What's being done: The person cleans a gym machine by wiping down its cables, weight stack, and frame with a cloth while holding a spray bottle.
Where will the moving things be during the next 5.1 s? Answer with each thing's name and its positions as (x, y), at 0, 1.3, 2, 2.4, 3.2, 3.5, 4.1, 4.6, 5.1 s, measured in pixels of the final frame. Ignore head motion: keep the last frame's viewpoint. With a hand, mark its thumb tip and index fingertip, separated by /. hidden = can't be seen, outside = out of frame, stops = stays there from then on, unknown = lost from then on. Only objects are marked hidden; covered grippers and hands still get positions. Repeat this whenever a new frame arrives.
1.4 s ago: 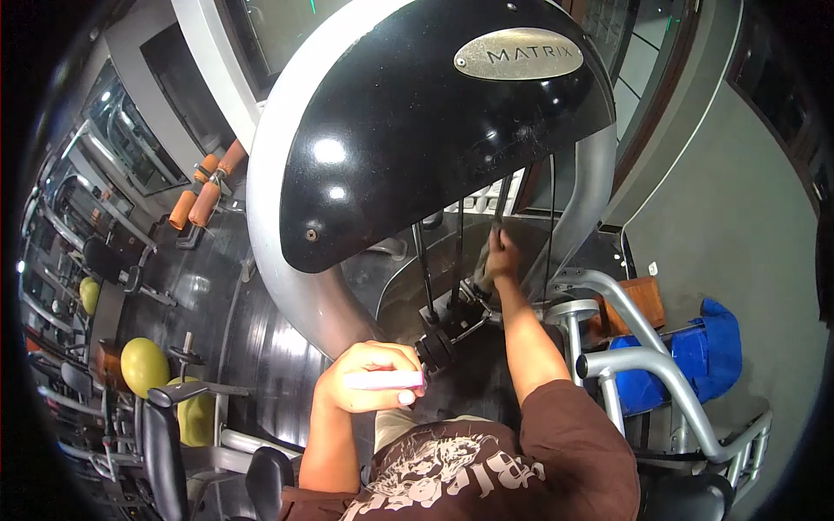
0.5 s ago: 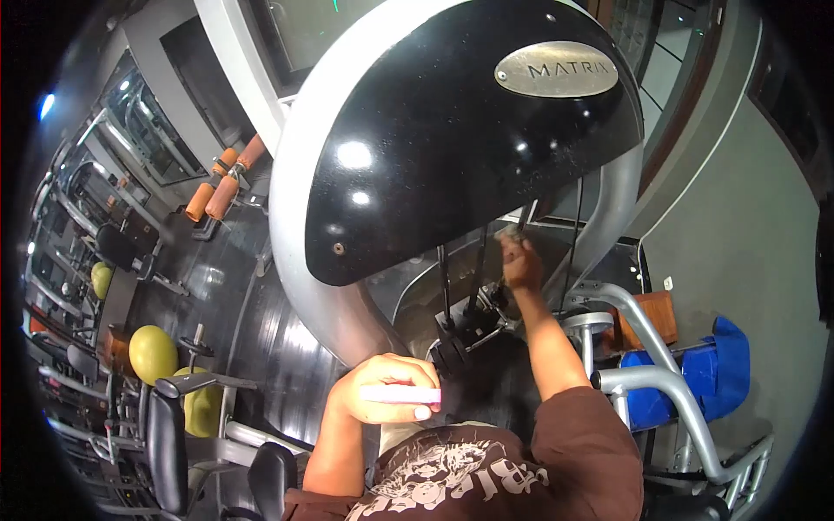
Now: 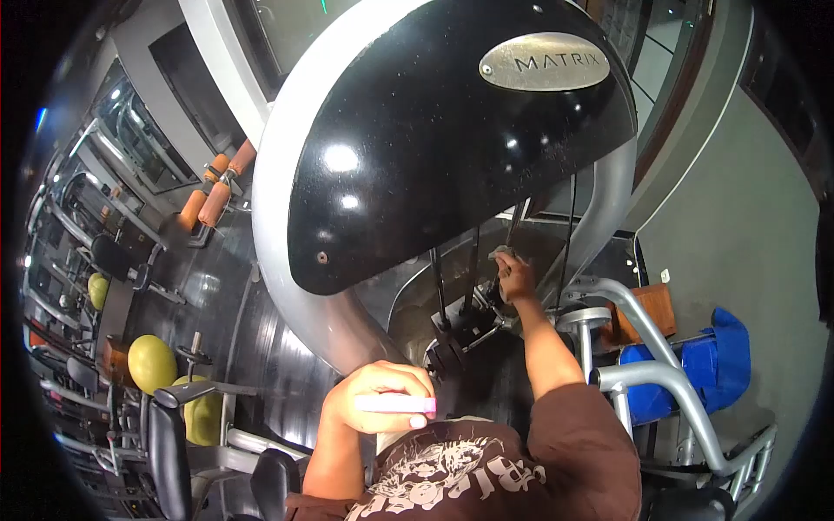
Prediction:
clear spray bottle with pink nozzle: (399, 404) (409, 405) (417, 400) stops
olive-grey cloth: (503, 260) (497, 261) (514, 252) (495, 303) (509, 260) (504, 282) (512, 285) (486, 294) (501, 276)
right hand: (501, 258)/(498, 251) (509, 236)/(512, 235) (539, 222)/(529, 221) (501, 278)/(502, 284) (518, 234)/(516, 237) (507, 260)/(506, 259) (508, 255)/(500, 248) (494, 267)/(491, 272) (521, 244)/(517, 249)

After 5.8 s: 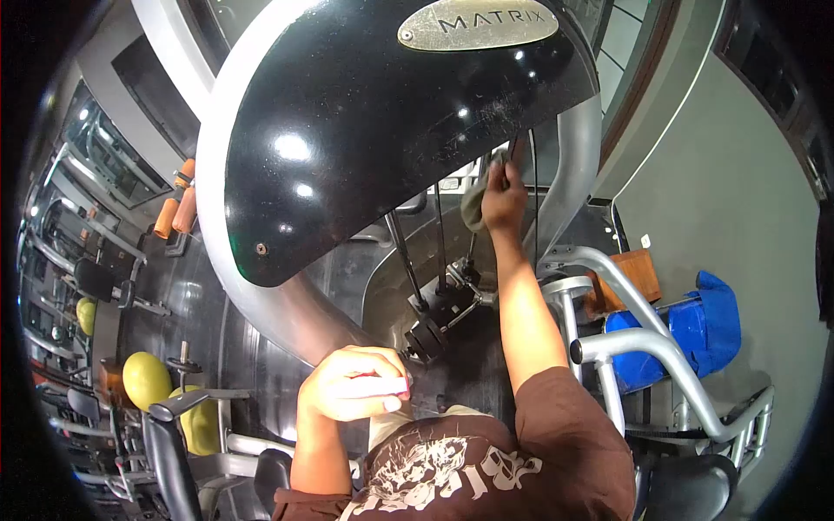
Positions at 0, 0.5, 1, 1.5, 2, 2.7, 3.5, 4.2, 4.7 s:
olive-grey cloth: (478, 199) (486, 230) (475, 247) (470, 219) (478, 208) (456, 272) (482, 221) (476, 236) (511, 176)
left hand: (400, 406)/(398, 391) (403, 402)/(400, 388) (400, 406)/(397, 392) (401, 401)/(401, 389) (404, 399)/(404, 386) (400, 398)/(398, 383) (399, 403)/(396, 386) (399, 397)/(397, 382) (404, 370)/(403, 358)
right hand: (495, 162)/(493, 165) (491, 200)/(493, 204) (480, 213)/(484, 219) (480, 185)/(482, 188) (493, 169)/(493, 169) (469, 244)/(465, 249) (489, 189)/(487, 189) (479, 206)/(482, 212) (521, 157)/(527, 129)

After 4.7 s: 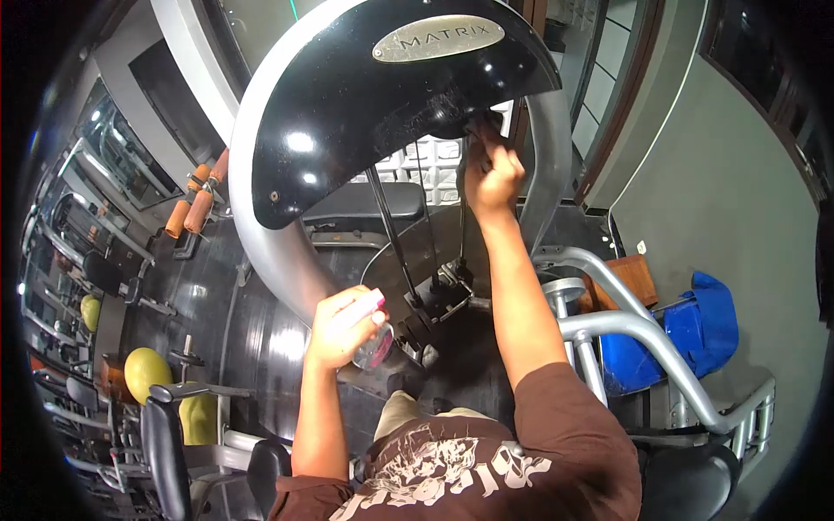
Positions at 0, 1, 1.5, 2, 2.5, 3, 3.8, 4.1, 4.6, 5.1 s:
clear spray bottle with pink nozzle: (366, 330) (389, 317) (381, 261) (373, 268) (347, 301) (346, 307) stops
olive-grey cloth: (472, 156) (472, 152) (476, 157) (474, 156) (477, 157) (477, 145) (471, 134) (469, 145) (466, 144) (480, 134)
left hand: (381, 317)/(381, 308) (406, 306)/(405, 297) (398, 242)/(392, 232) (394, 249)/(385, 243) (355, 294)/(346, 275) (353, 300)/(348, 280) stops
right hand: (479, 142)/(482, 118) (470, 140)/(472, 115) (477, 145)/(475, 121) (473, 141)/(479, 119) (480, 154)/(479, 132) (469, 156)/(468, 132) (465, 133)/(471, 106) (469, 166)/(467, 131) (470, 162)/(468, 132) (474, 150)/(468, 124)

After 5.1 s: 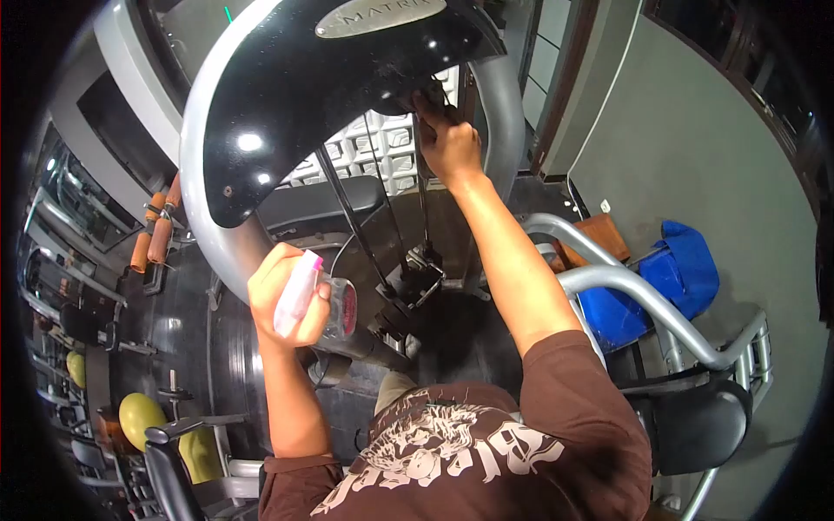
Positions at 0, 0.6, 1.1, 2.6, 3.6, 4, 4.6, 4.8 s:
olive-grey cloth: (429, 104) (394, 126) (392, 130) (409, 131) (412, 134) (410, 145) (416, 127) (400, 125)
right hand: (425, 121)/(416, 96) (397, 146)/(381, 121) (394, 144)/(383, 127) (407, 113)/(407, 91) (419, 97)/(425, 79) (423, 121)/(427, 95) (425, 96)/(428, 79) (400, 141)/(396, 112)

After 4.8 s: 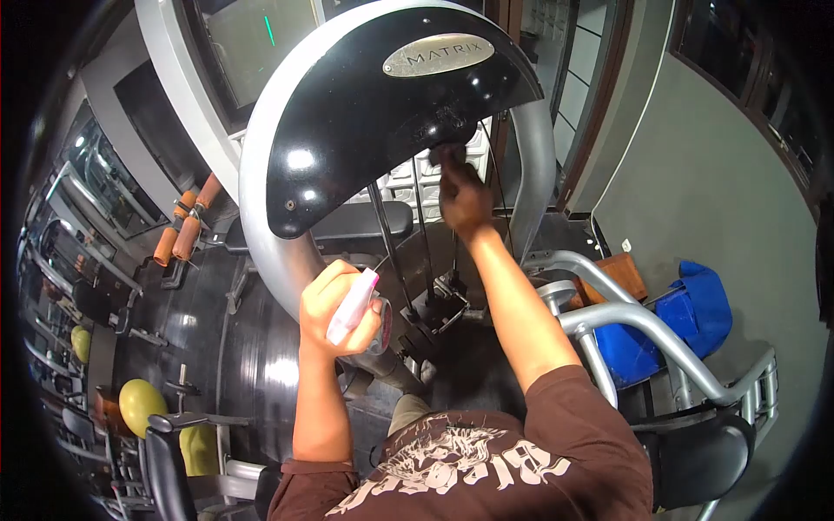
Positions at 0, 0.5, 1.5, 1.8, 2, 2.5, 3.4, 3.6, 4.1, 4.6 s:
olive-grey cloth: (446, 160) (444, 161) (444, 153) (451, 179) (466, 167) (450, 170) (438, 151) (439, 155) (468, 165) (455, 199)
right hand: (444, 175)/(443, 147) (440, 162)/(435, 139) (432, 146)/(443, 142) (459, 133)/(466, 125) (475, 133)/(476, 120) (462, 127)/(468, 120) (428, 156)/(420, 142) (444, 163)/(423, 148) (475, 138)/(475, 123) (456, 182)/(459, 169)

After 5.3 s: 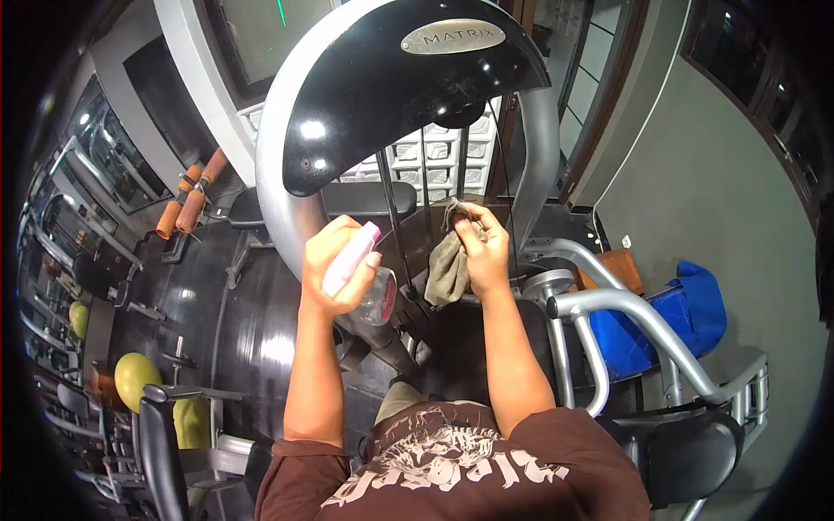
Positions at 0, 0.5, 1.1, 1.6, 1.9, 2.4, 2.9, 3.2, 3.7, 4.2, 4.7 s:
clear spray bottle with pink nozzle: (364, 276) (333, 359) (336, 404) (370, 383) (391, 359) (394, 349) (360, 372) (346, 369) stops
olive-grey cloth: (448, 260) (454, 295) (434, 376) (429, 349) (447, 348) (459, 352) (404, 308) (402, 316) (405, 318) (412, 324) (414, 330)
left hand: (374, 255)/(373, 244) (309, 341)/(325, 337) (348, 396)/(346, 393) (378, 379)/(375, 384) (398, 359)/(391, 367) (404, 348)/(397, 344) (376, 377)/(370, 374) (361, 372)/(358, 368) (355, 365)/(353, 360) stops
right hand: (456, 217)/(455, 206) (474, 246)/(469, 241) (435, 347)/(436, 349) (428, 324)/(428, 321) (439, 325)/(442, 323) (448, 332)/(454, 327) (408, 308)/(408, 305) (403, 313)/(405, 311) (407, 320)/(406, 312) (420, 331)/(411, 320) (419, 339)/(413, 331)

